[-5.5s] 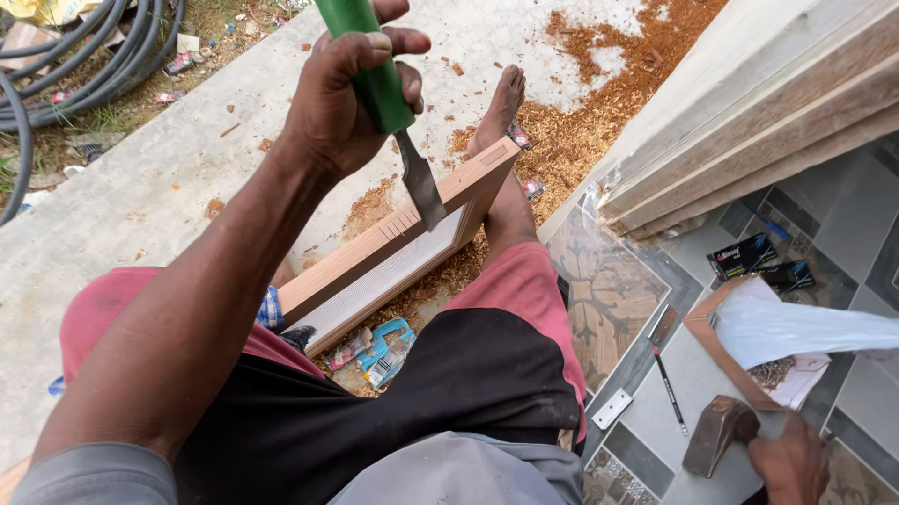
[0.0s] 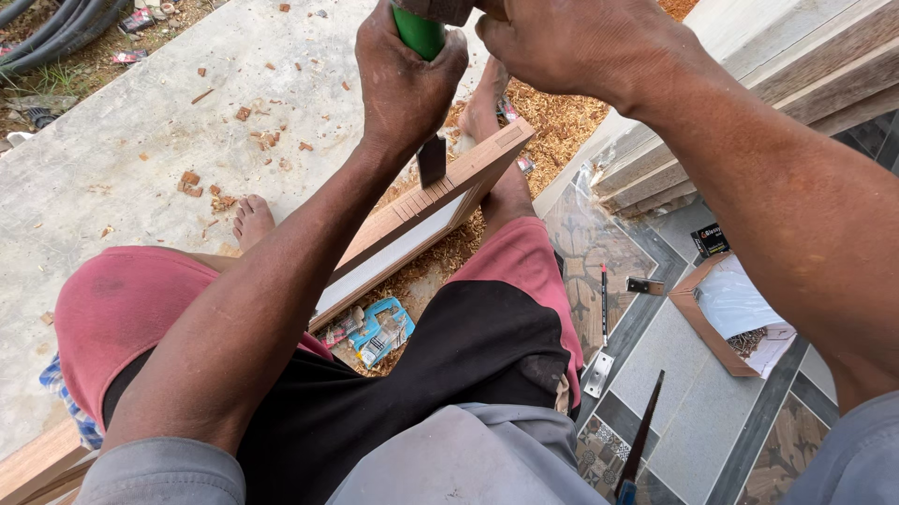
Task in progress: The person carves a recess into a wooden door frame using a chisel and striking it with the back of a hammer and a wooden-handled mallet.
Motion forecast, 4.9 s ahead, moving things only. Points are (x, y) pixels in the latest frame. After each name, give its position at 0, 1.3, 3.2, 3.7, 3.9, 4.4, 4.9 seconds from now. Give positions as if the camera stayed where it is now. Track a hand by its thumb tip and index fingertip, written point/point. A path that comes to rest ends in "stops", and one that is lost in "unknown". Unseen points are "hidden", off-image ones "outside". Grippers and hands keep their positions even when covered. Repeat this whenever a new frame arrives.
green-handled chisel: (423, 77) (407, 78) (384, 86) (381, 90) (378, 99) (334, 83) (482, 141)
wooden-handled adze hammer: (464, 7) (466, 9) hidden hidden (492, 39) (580, 162) (539, 313)
left hand: (453, 36)/(436, 28) (432, 36)/(422, 32) (414, 47)/(411, 32) (404, 56)/(396, 44) (402, 63)/(399, 46) (364, 21)/(342, 5) (569, 82)/(550, 86)

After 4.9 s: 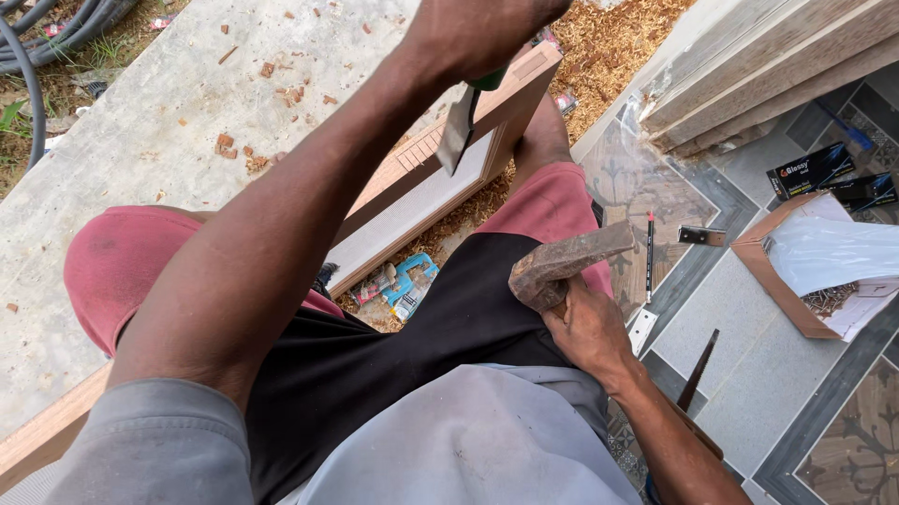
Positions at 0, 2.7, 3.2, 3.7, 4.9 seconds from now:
green-handled chisel: (480, 81) (486, 87) (485, 88) (489, 94) (407, 52)
wooden-handled adze hammer: (565, 274) hidden hidden hidden (635, 116)
left hand: outside/(556, 1) (573, 6)/(556, 26) (567, 14)/(558, 19) (569, 27)/(561, 28) (459, 16)/(442, 15)

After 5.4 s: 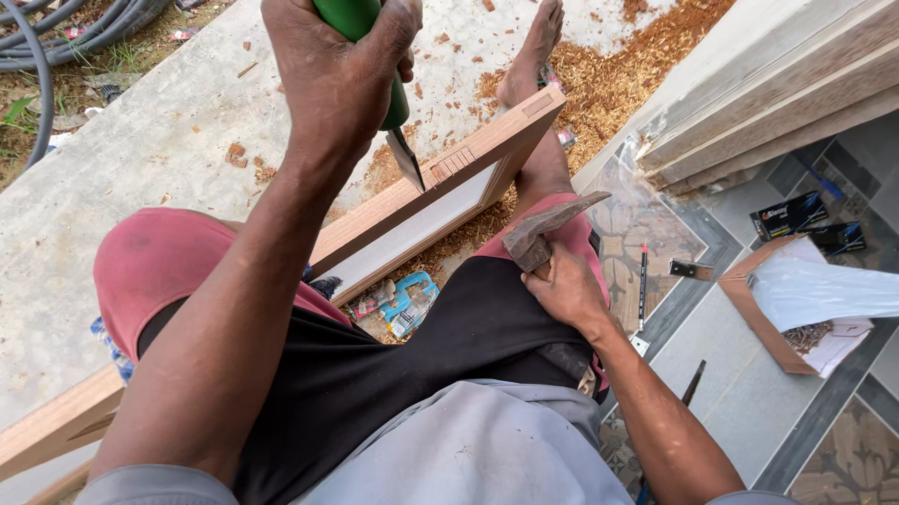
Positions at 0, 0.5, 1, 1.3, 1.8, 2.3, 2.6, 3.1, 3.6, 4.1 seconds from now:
green-handled chisel: (382, 81) (347, 93) (304, 148) (306, 176) (308, 211) (324, 198) (309, 212) (297, 233) (301, 214) (306, 194)
wooden-handled adze hammer: (541, 241) (545, 239) (543, 246) (541, 248) (540, 246) (273, 48) (274, 151) (282, 162) (282, 213) (384, 51)
left hand: outside/(398, 11) (347, 16)/(316, 6) (264, 85)/(256, 83) (259, 130)/(246, 133) (302, 176)/(270, 178) (323, 158)/(301, 162) (332, 169)/(307, 170) (334, 186)/(315, 190) (347, 197)/(315, 191) (279, 163)/(248, 158)
right hand: (525, 276)/(541, 247) (527, 276)/(544, 254) (528, 279)/(543, 251) (527, 282)/(540, 246) (530, 280)/(542, 245) (322, 100)/(301, 43) (252, 154)/(228, 122) (257, 158)/(239, 129) (227, 215)/(229, 193) (340, 28)/outside

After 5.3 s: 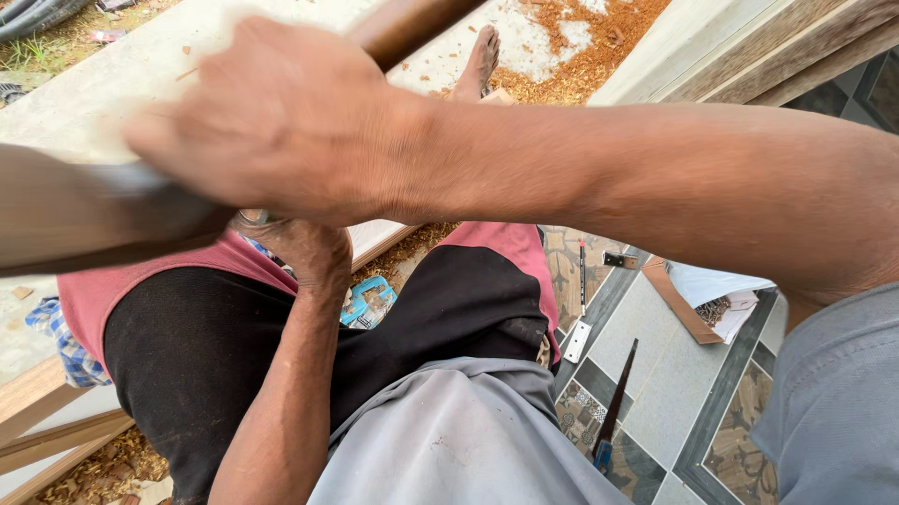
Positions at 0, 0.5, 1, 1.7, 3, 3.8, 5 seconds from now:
green-handled chisel: (256, 220) hidden hidden (332, 195) (287, 231) (275, 239) hidden
wooden-handled adze hammer: (225, 161) (243, 168) (272, 148) (341, 129) (262, 181) (233, 179) (195, 199)
left hand: (313, 173)/(277, 169) (341, 173)/(303, 165) (338, 160)/(290, 151) (324, 171)/(280, 164) (344, 180)/(301, 171) (326, 185)/(283, 173) (371, 192)/(335, 180)
right hand: (230, 150)/(232, 133) (230, 154)/(214, 119) (247, 138)/(223, 100) (337, 117)/(318, 83) (231, 159)/(226, 129) (214, 157)/(151, 106) (181, 181)/(170, 140)

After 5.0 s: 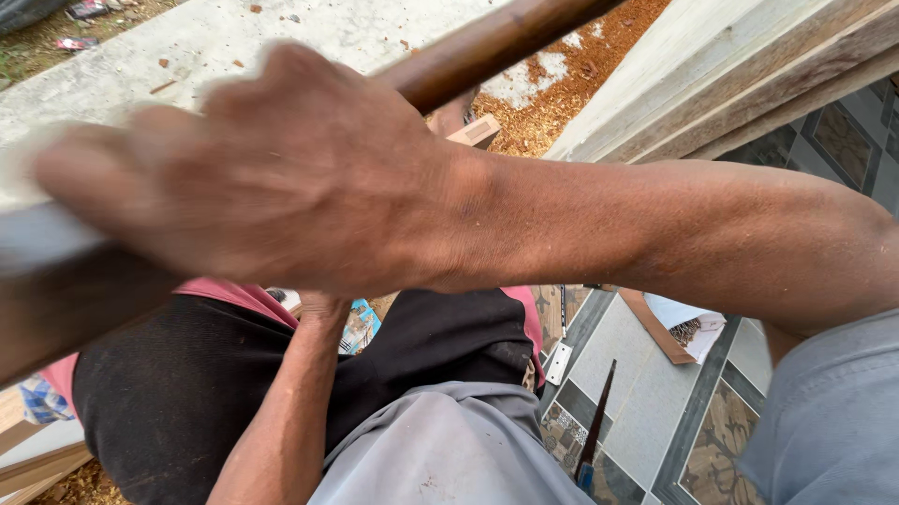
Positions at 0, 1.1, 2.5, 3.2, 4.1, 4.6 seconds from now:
green-handled chisel: hidden hidden (263, 221) (280, 210) hidden hidden
wooden-handled adze hammer: (183, 217) (246, 195) (396, 148) (270, 160) (299, 190) (297, 168)
left hand: (356, 204)/(319, 191) (346, 193)/(309, 181) (307, 183)/(261, 173) (333, 176)/(276, 164) (336, 200)/(292, 189) (344, 178)/(300, 161)
right hand: (167, 198)/(156, 155) (218, 172)/(214, 140) (377, 135)/(371, 105) (275, 153)/(246, 103) (283, 192)/(274, 151) (284, 159)/(273, 122)

